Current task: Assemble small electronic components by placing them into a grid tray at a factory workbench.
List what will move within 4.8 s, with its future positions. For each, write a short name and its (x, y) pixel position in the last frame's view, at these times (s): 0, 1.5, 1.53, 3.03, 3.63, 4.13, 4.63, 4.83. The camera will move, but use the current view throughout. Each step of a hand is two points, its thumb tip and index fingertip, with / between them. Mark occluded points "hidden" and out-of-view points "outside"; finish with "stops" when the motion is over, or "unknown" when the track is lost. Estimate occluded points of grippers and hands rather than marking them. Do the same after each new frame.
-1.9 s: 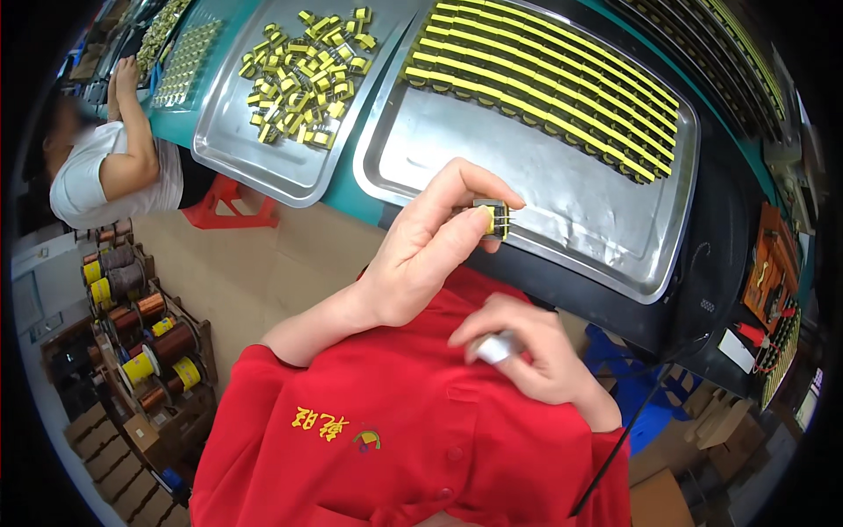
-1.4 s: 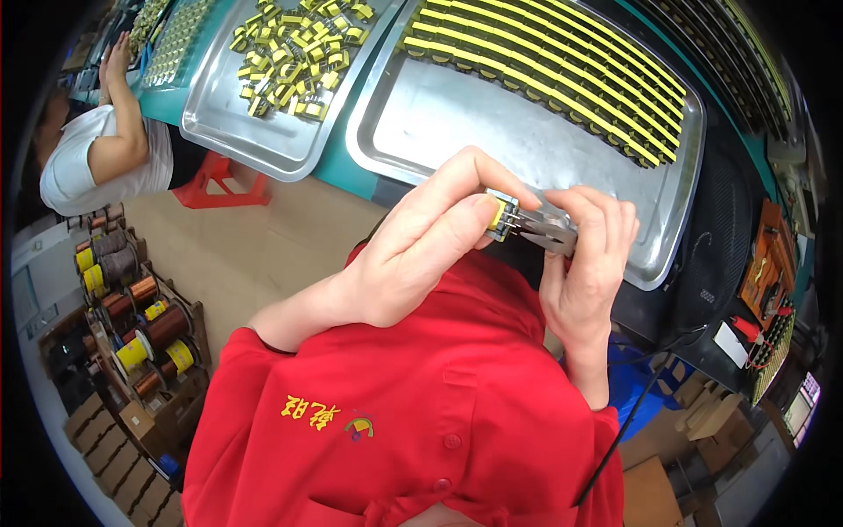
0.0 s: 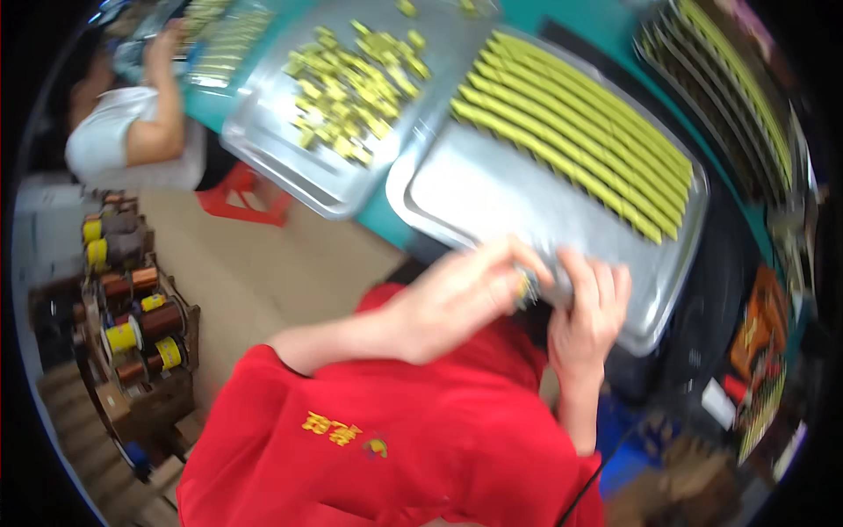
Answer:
small yellow and black transformer: (523, 286) (560, 249) (562, 255) hidden (665, 255) stops
red-handled needle-nose pliers: (558, 286) (561, 313) (561, 316) (650, 238) (636, 280) (544, 271) (547, 263) (547, 261)
small gray metal block: hidden hidden hidden (469, 220) (411, 192) hidden hidden hidden
left hand: (516, 286)/(538, 278) (558, 260)/(562, 258) (558, 258)/(564, 257) (500, 221)/(512, 201) (439, 187)/(452, 144) (350, 170)/(331, 122) (357, 177)/(341, 137) (363, 181)/(351, 150)
right hand: (572, 289)/(564, 253) (569, 308)/(572, 289) (575, 307)/(574, 290) (654, 262)/(666, 248) (635, 292)/(649, 272) (551, 285)/(553, 264) (547, 276)/(550, 253) (547, 275)/(551, 253)

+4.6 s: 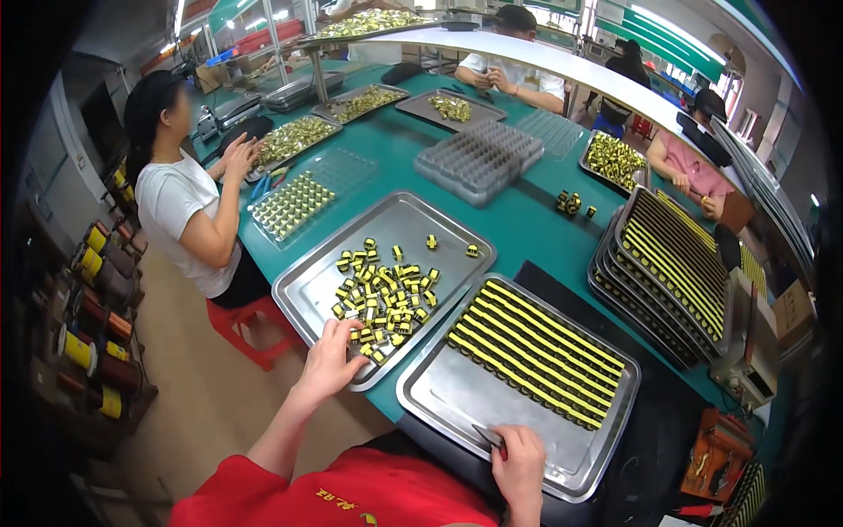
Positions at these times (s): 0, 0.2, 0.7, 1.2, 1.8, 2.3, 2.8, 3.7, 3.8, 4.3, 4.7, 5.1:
small yellow and black transformer: hidden hidden (348, 355) (345, 355) (461, 432) (465, 430) (453, 412) (441, 401) (442, 399) (444, 408) (441, 425) (443, 426)
red-handled needle-nose pliers: (495, 440) (496, 439) (495, 436) (496, 437) (478, 452) (483, 448) (495, 443) (479, 441) (478, 440) (486, 442) (465, 445) (468, 443)
small gray metal block: hidden hidden hidden hidden (446, 423) (447, 426) (430, 409) (417, 407) (419, 406) hidden hidden hidden
left hand: (363, 362)/(359, 330) (367, 366)/(365, 342) (360, 364)/(353, 350) (356, 367)/(347, 343) (467, 445)/(487, 390) (472, 443)/(479, 425) (460, 426)/(463, 410) (447, 414)/(449, 396) (446, 412)/(452, 394) (447, 409)/(464, 399) (439, 411)/(451, 420) (443, 413)/(455, 424)
right hand: (495, 450)/(497, 433) (496, 449)/(498, 433) (495, 447)/(497, 431) (495, 447)/(497, 431) (466, 453)/(473, 427) (471, 447)/(479, 431) (497, 449)/(491, 432) (487, 448)/(481, 427) (488, 448)/(481, 427) (493, 450)/(489, 424) (477, 445)/(476, 423) (482, 442)/(482, 423)

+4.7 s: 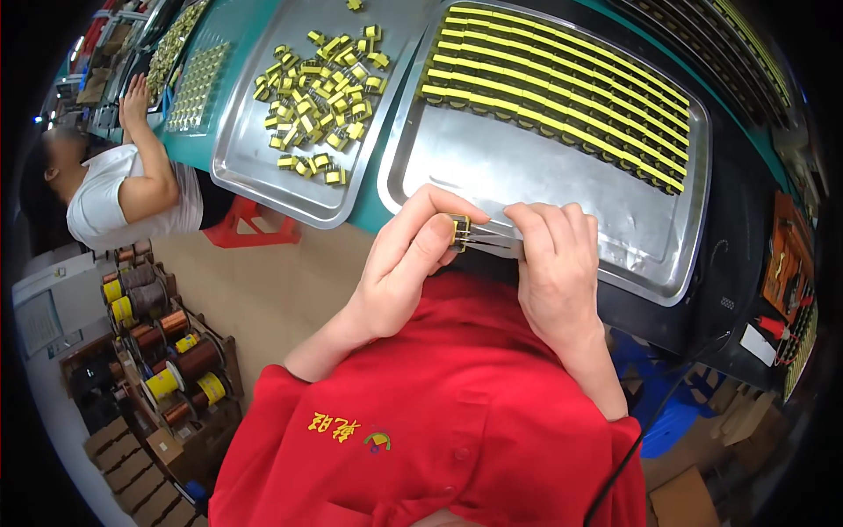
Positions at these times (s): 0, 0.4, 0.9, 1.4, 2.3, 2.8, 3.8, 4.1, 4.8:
small yellow and black transformer: (457, 233) (461, 234) (468, 244) (458, 229) (478, 249) (462, 240) (457, 244) (461, 243) (465, 258)
red-handled needle-nose pliers: (508, 246) (512, 243) (520, 248) (546, 243) (529, 269) (541, 249) (522, 257) (518, 260) (521, 266)
small gray metal block: hidden hidden hidden (419, 252) (432, 274) (419, 254) hidden hidden hidden
left hand: (441, 214)/(471, 218) (452, 215)/(479, 223) (457, 221)/(488, 234) (456, 225)/(485, 194) (479, 263)/(496, 231) (465, 250)/(479, 206) (446, 229)/(482, 223) (448, 229)/(474, 222) (449, 241)/(482, 242)
right hand: (525, 241)/(513, 209) (530, 235)/(521, 207) (545, 240)/(522, 203) (543, 255)/(523, 219) (542, 262)/(529, 232) (546, 257)/(529, 230) (550, 256)/(527, 221) (545, 265)/(516, 226) (545, 266)/(516, 227)

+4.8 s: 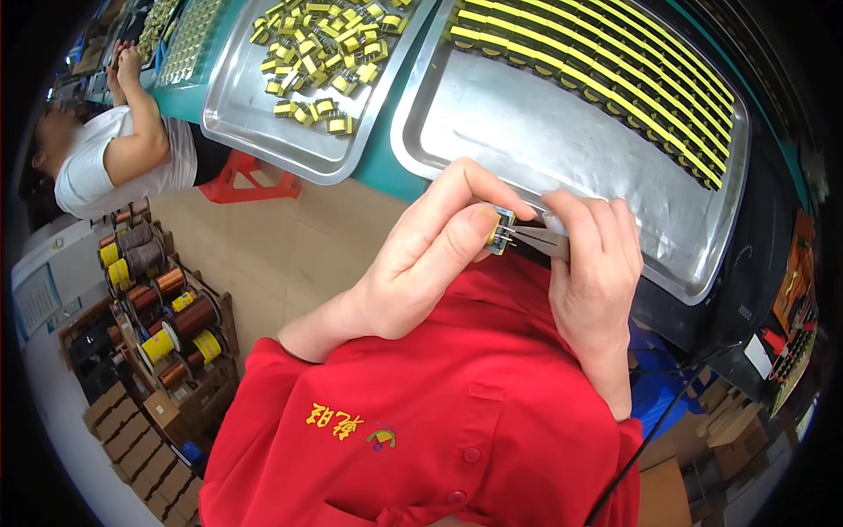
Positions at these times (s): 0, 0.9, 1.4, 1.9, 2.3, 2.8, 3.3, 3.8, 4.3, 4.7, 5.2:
small yellow and black transformer: (498, 231) (497, 225) (502, 215) (490, 227) (514, 227) (511, 214) (527, 207) (526, 211) (527, 217) (518, 221) (517, 228)
red-handled needle-nose pliers: (552, 242) (545, 229) (556, 230) (530, 236) (546, 235) (585, 249) (596, 214) (589, 211) (592, 217) (581, 229) (570, 225)
small gray metal block: hidden hidden hidden hidden hidden (456, 229) (462, 203) (457, 214) (451, 228) (453, 231) (455, 221)
left hand: (483, 208)/(517, 212) (477, 189)/(515, 208) (484, 196)/(519, 203) (474, 206)/(502, 213) (496, 203)/(524, 216) (502, 216)/(530, 184) (522, 226)/(538, 180) (523, 243)/(541, 179) (517, 239)/(541, 194) (512, 242)/(527, 195) (524, 256)/(522, 199)
right hand: (576, 245)/(553, 197) (552, 220)/(542, 185) (583, 226)/(562, 184) (554, 227)/(543, 189) (562, 222)/(545, 180) (574, 251)/(551, 212) (545, 234)/(512, 201) (548, 235)/(514, 195) (538, 240)/(519, 179) (528, 245)/(515, 194) (525, 254)/(514, 186)

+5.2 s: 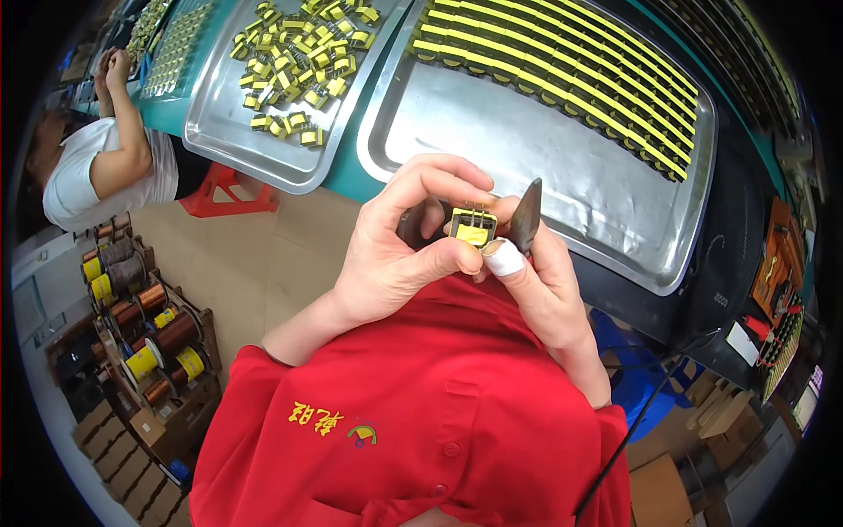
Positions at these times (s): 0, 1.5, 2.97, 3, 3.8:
small yellow and black transformer: (473, 229) (450, 162) (414, 160) (415, 161) (401, 136)
red-handled needle-nose pliers: (526, 224) (530, 197) (516, 161) (518, 159) (528, 153)
small gray metal block: (412, 225) hidden (397, 205) (396, 208) (385, 190)
left hand: (479, 255)/(476, 202) (450, 168)/(472, 142) (405, 151)/(424, 129) (407, 153)/(426, 129) (394, 138)/(399, 100)
right hand: (481, 254)/(471, 191) (540, 215)/(529, 186) (536, 176)/(541, 171) (538, 175)/(543, 170) (544, 173)/(545, 164)

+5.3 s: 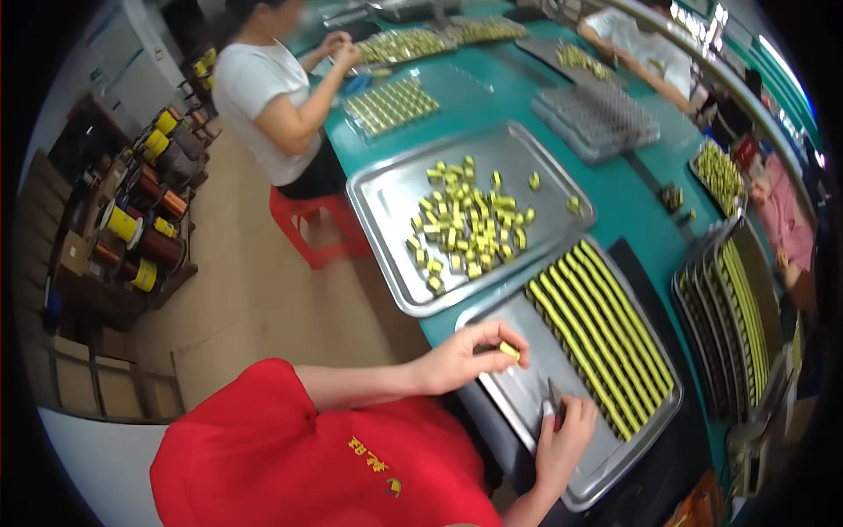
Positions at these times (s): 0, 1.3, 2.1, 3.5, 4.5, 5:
small yellow and black transformer: (508, 350) (487, 352) (493, 342) hidden (530, 395) (530, 395)
small gray metal block: (485, 352) (473, 369) (479, 361) hidden hidden hidden
left hand: (508, 357)/(524, 345) (499, 357)/(516, 348) (500, 333)/(509, 332) (526, 382)/(545, 364) (352, 88)/(359, 83) (349, 77)/(345, 71)
right hand: (551, 418)/(563, 401) (540, 409)/(551, 395) (545, 411)/(555, 397) (551, 415)/(563, 397) (545, 434)/(555, 416) (544, 438)/(552, 420)

